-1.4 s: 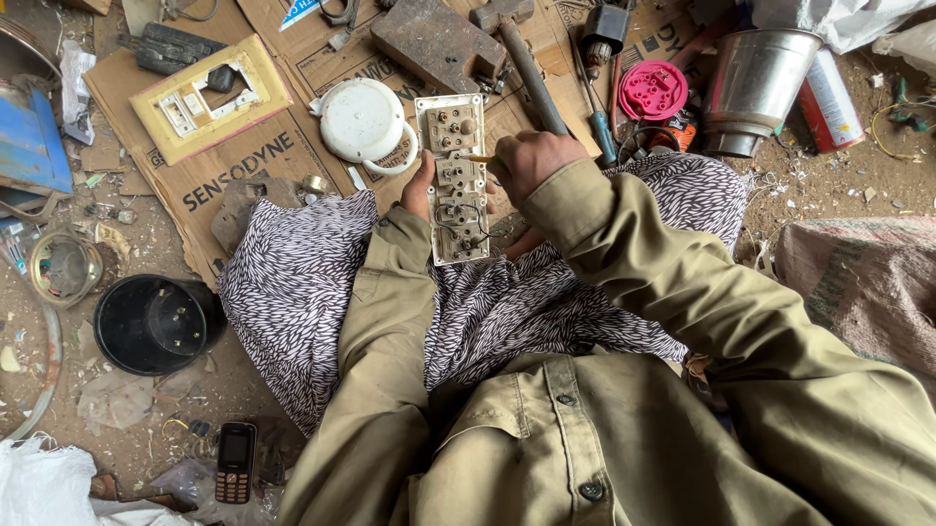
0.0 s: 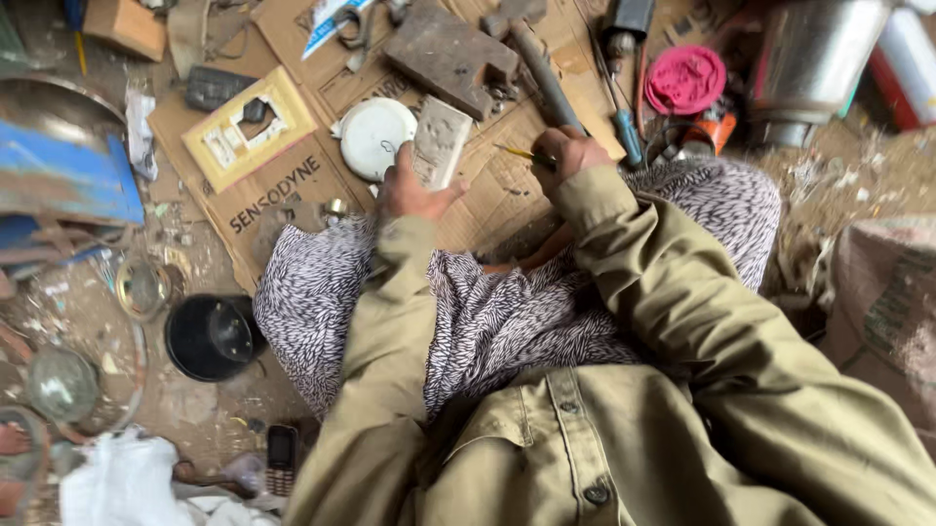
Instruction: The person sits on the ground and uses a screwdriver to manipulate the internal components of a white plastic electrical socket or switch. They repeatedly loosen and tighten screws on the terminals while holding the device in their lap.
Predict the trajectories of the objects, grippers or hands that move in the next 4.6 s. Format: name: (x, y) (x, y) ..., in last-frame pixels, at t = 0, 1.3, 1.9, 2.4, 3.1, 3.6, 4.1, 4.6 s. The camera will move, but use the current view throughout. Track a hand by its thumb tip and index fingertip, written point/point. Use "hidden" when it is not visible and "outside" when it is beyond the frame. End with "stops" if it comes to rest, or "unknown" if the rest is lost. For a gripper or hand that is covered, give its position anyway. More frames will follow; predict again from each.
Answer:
white plastic switchboard panel: (437, 143) (441, 155) (422, 171) (431, 181) (425, 194) (416, 193) stops
yellow and green screwdriver: (529, 155) (501, 125) (474, 170) (480, 173) (475, 183) stops
small white switch module: hidden (437, 157) (419, 174) (430, 183) (424, 196) (417, 194) stops
left hand: (461, 182)/(403, 138) (410, 141)/(447, 130) (400, 163)/(445, 151) (419, 179)/(455, 166) (424, 193)/(429, 176) (414, 195)/(410, 176) (413, 193)/(416, 179) (414, 192)/(405, 177)
right hand: (535, 164)/(539, 146) (479, 162)/(488, 136) (480, 177)/(479, 181) (491, 181)/(489, 173) (484, 183)/(485, 195) (475, 187)/(477, 187) (472, 190)/(491, 192) (474, 190)/(488, 184)

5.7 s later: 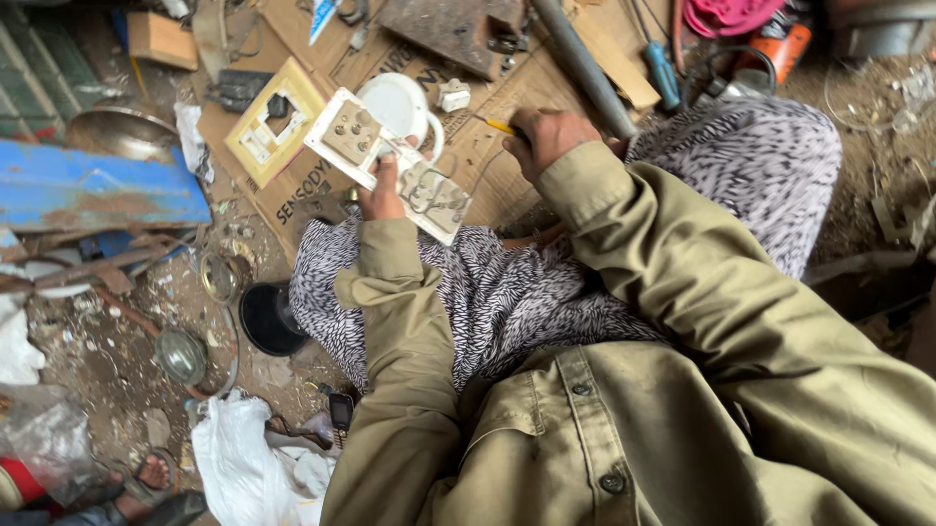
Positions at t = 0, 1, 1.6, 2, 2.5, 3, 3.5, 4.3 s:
white plastic switchboard panel: (388, 164) (403, 172) (413, 173) (424, 166) (417, 171) (421, 169) (443, 154) (446, 147)
yellow and green screwdriver: (503, 127) (461, 207) (489, 193) stops
left hand: (389, 158)/(392, 141) (409, 173)/(409, 140) (424, 174)/(415, 144) (430, 167)/(421, 162) (427, 171)/(420, 150) (430, 169)/(422, 147) (453, 166)/(450, 154) (454, 165)/(451, 151)
right hand: (505, 142)/(517, 131) (464, 205)/(481, 228) (493, 199)/(506, 196) (484, 204)/(500, 212) (489, 203)/(505, 208) (491, 203)/(506, 210) (498, 192)/(507, 212) (487, 202)/(494, 192)

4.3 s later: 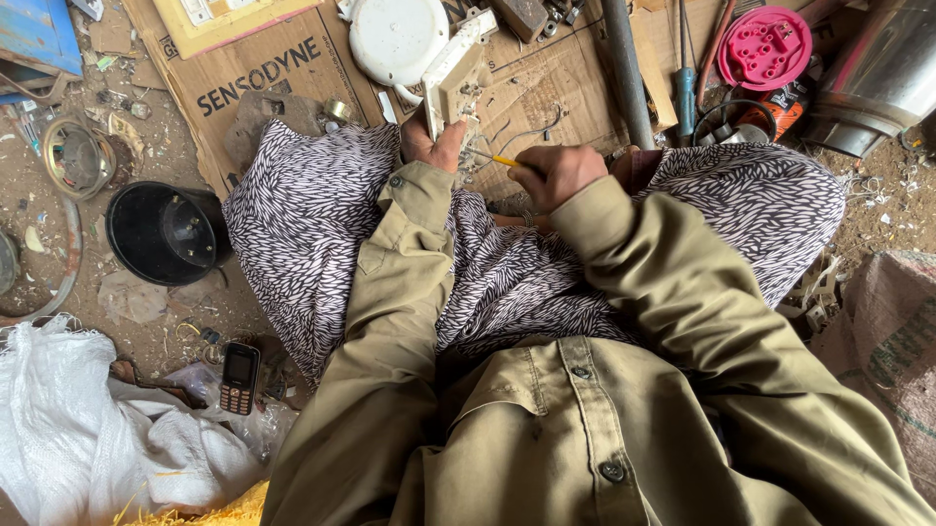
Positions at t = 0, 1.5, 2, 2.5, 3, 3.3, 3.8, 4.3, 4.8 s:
white plastic switchboard panel: (458, 96) (438, 120) (450, 120) (450, 119) (447, 119) (438, 118) (429, 115) stops
yellow and green screwdriver: (509, 162) (521, 127) (502, 134) (507, 132) (511, 129) (509, 132) (545, 137) (505, 172) (497, 177)
left hand: (459, 119)/(460, 103) (440, 116)/(448, 100) (453, 108)/(467, 106) (450, 107)/(464, 102) (446, 106)/(468, 103) (438, 104)/(451, 96) (413, 103)/(447, 89) (418, 102)/(452, 85) (422, 101)/(462, 89)
right hand: (511, 169)/(515, 162) (516, 145)/(519, 138) (489, 151)/(492, 141) (486, 153)/(490, 141) (484, 154)/(493, 136) (482, 148)/(487, 152) (530, 139)/(535, 113) (514, 199)/(511, 150) (501, 193)/(494, 192)

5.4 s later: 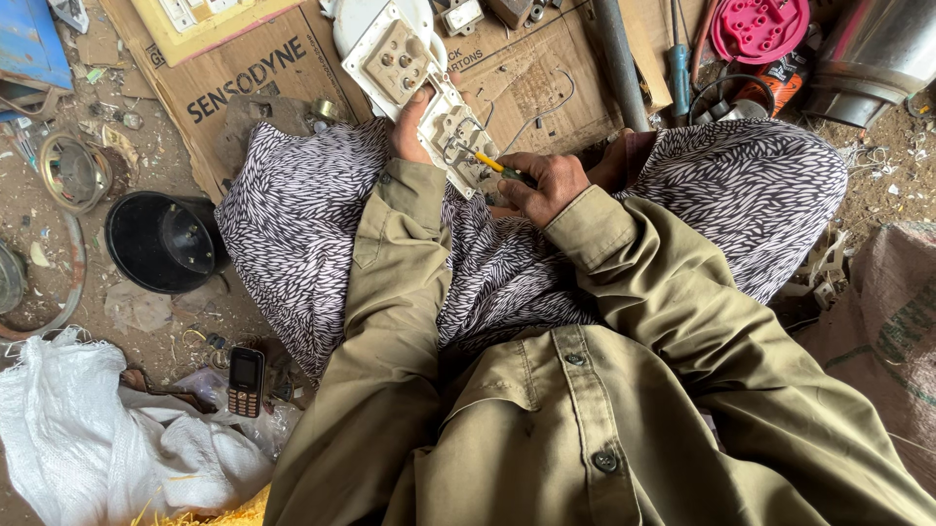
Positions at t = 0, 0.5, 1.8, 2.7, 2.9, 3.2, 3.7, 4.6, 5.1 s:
white plastic switchboard panel: (424, 99) (432, 101) (444, 109) (434, 109) stops
yellow and green screwdriver: (494, 165) (496, 164) (501, 157) (505, 160) (503, 155) (501, 160) (501, 146) (492, 128) (491, 125)
left hand: (417, 99)/(440, 74) (438, 103)/(431, 70) (443, 103)/(458, 96) (422, 98)/(437, 83) (427, 98)/(439, 85) (432, 99)/(443, 86) (432, 101)/(446, 91) (437, 101)/(425, 83) (433, 102)/(430, 83)
right hand: (505, 186)/(501, 166) (500, 172)/(501, 165) (512, 195)/(506, 158) (498, 183)/(517, 151) (521, 162)/(510, 149) (512, 173)/(506, 151) (534, 151)/(519, 142) (466, 140)/(469, 145) (469, 142)/(478, 141)

